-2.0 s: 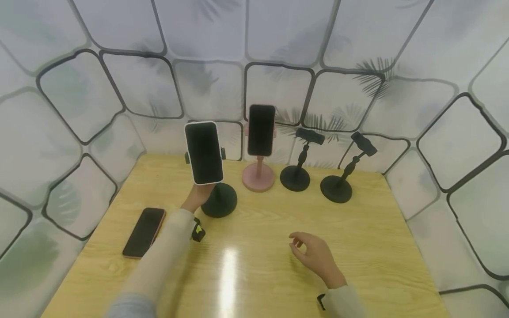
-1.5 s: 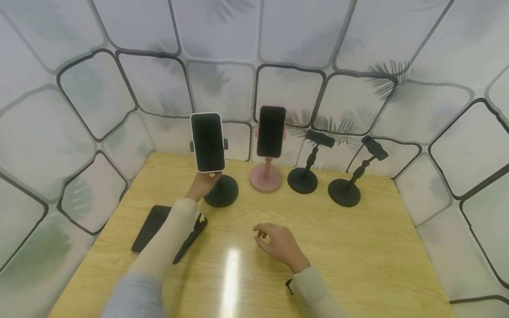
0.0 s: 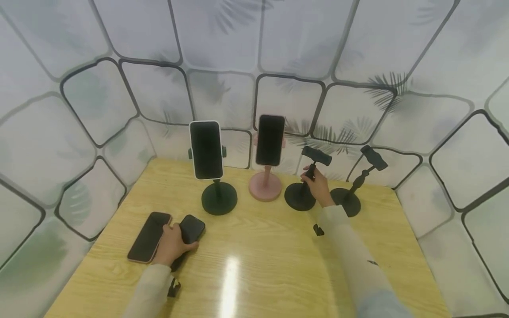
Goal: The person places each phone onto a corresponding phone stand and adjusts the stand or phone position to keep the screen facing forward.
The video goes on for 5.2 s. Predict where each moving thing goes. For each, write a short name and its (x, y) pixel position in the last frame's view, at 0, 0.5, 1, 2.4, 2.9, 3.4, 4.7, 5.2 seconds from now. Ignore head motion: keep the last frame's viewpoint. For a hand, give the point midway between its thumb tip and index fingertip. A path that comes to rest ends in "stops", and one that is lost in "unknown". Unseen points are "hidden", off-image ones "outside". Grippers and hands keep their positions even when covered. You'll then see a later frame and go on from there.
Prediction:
black phone: (185, 238) (201, 239) (231, 222) (253, 202) (254, 202) (255, 201) (251, 202) (249, 202)
black phone stand: (309, 178) (298, 199) (275, 216) hidden hidden hidden (252, 243) (251, 243)
left hand: (188, 237) (207, 227) (234, 208) (256, 192) (257, 193) (259, 195) (255, 193) (255, 193)
right hand: (302, 173) (292, 196) (270, 213) unknown

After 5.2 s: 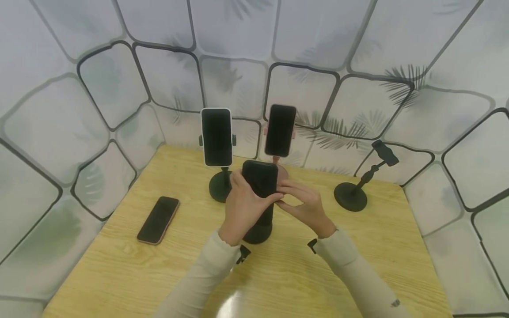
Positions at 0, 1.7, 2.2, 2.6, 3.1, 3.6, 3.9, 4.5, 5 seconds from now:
black phone: (259, 192) (268, 193) (270, 193) (294, 196) (325, 168) (327, 148) (325, 146) (330, 146) (332, 145)
black phone stand: (259, 231) (260, 231) (262, 231) (283, 233) (309, 203) (313, 184) (312, 182) stops
black phone stand: (364, 179) (364, 179) (364, 179) (364, 179) (369, 178) (369, 181) (362, 192) (328, 217) (292, 224)
left hand: (264, 183) (259, 182) (265, 205) (286, 211) (312, 185) (313, 168) (311, 166) (306, 170) (253, 188)
right hand: (278, 195) (287, 194) (295, 210) (342, 211) (369, 174) (359, 180) (350, 192) (311, 219) (279, 226)

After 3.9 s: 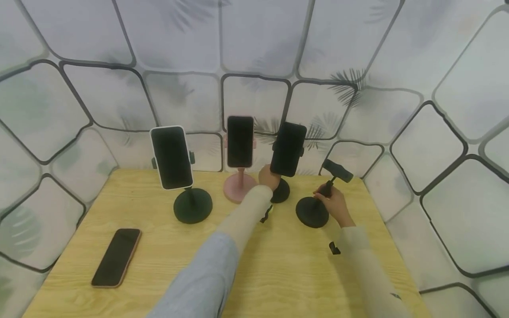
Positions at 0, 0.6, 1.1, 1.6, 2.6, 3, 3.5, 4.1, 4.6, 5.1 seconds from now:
black phone stand: (324, 193) (291, 226) (257, 239) (246, 241) (242, 247) (240, 246) (247, 273) (252, 274) (248, 274) (247, 269)
phone in pink case: (117, 257) (117, 257) (117, 257) (118, 253) (129, 252) (179, 238) (240, 229) (254, 228) (252, 224) (251, 221)
left hand: (278, 170) (272, 176) (218, 204) (128, 236) (131, 250) (185, 233) (244, 220) (256, 219) (253, 216) (253, 212)
right hand: (315, 192) (281, 226) (250, 239) (240, 237) (248, 221) (247, 220) (252, 217) (258, 218) (263, 221) (267, 221)

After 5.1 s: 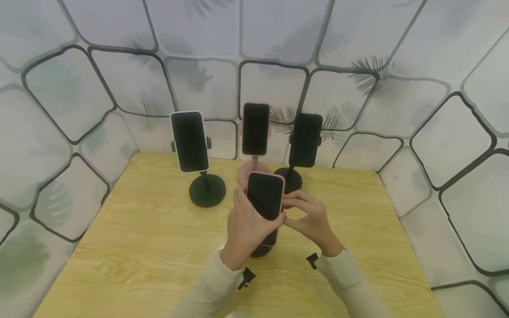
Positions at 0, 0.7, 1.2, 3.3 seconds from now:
left hand: (267, 200) (267, 198) (266, 198) (248, 202)

